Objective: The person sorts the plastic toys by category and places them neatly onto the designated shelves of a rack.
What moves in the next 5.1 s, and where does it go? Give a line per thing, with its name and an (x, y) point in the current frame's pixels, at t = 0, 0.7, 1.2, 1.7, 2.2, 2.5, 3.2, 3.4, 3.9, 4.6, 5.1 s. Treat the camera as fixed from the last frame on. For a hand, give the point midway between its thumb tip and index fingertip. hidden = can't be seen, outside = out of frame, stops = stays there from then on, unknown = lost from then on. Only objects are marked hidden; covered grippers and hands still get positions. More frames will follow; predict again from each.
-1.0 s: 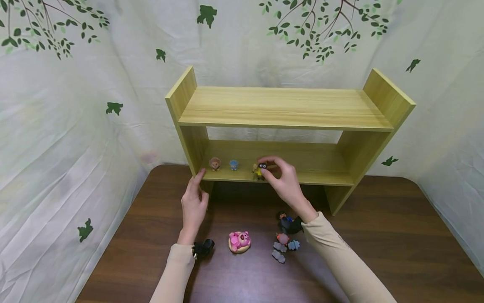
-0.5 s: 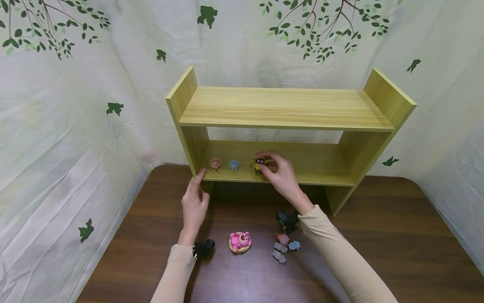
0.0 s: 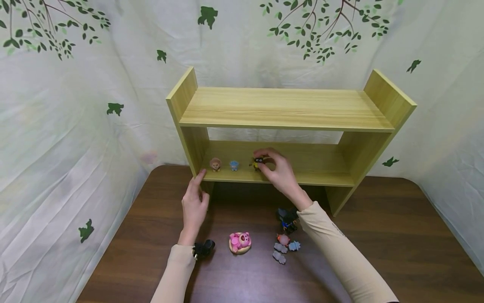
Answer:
right hand: (249, 161) (248, 163) (247, 164) (246, 163) (249, 163) (254, 162) (266, 171) (267, 175) (270, 188) (273, 204) (277, 212)

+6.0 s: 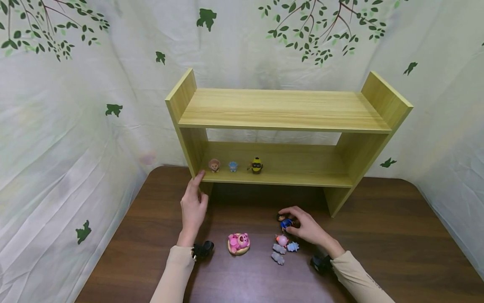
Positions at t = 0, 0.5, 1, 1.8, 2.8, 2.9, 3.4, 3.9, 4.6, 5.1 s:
man figure in blue shirt: (286, 223) (285, 226) (284, 229) (284, 225) (281, 218) (282, 217) (283, 211) (284, 203) (285, 189) (286, 181)
right hand: (275, 221) (275, 223) (273, 226) (273, 221) (270, 214) (270, 213) (272, 207) (274, 198) (276, 185) (277, 177)

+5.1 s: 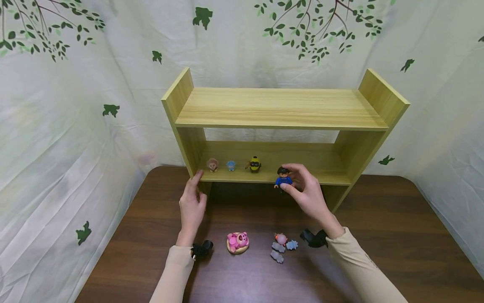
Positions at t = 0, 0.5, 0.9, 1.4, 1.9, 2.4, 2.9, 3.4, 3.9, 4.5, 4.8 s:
man figure in blue shirt: (284, 179) (285, 172) (285, 170) (285, 166) (284, 164) stops
right hand: (275, 176) (277, 169) (277, 166) (277, 163) (275, 159) (274, 158) (275, 159) (279, 159) (287, 163) (287, 176) (281, 185)

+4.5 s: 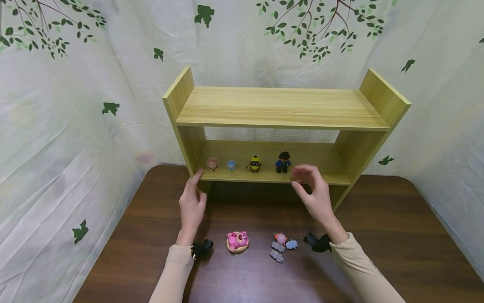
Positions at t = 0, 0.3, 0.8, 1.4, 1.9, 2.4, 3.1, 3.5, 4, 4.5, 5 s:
pink bear toy on round base: (237, 242) (237, 242) (237, 242) (237, 242) (237, 242) (237, 242) (245, 242) (249, 242) (249, 242) (250, 241) (251, 238)
right hand: (287, 176) (281, 184) (267, 196) (247, 219) (236, 234) (235, 238) (242, 232) (246, 230) (240, 238) (241, 240) (242, 236)

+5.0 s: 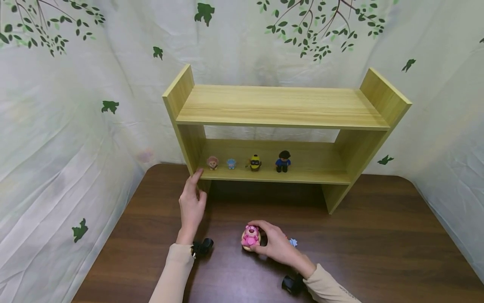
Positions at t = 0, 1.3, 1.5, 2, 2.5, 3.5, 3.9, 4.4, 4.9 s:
pink bear toy on round base: (251, 237) (279, 212) (284, 209) (296, 202) (304, 196) (315, 179) (317, 174) (317, 168) (316, 166)
right hand: (242, 235) (270, 210) (275, 207) (288, 201) (297, 194) (309, 178) (311, 173) (311, 166) (311, 163)

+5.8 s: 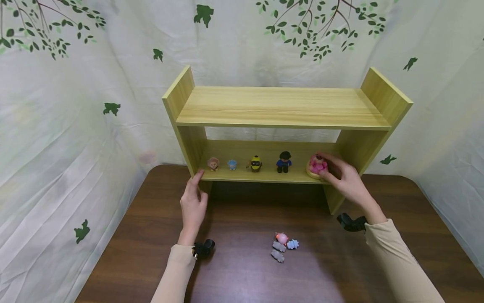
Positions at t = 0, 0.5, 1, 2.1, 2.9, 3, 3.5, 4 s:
right hand: (311, 163) (315, 165) (317, 172) (289, 212) (277, 230) (276, 232) (272, 234) (272, 236)

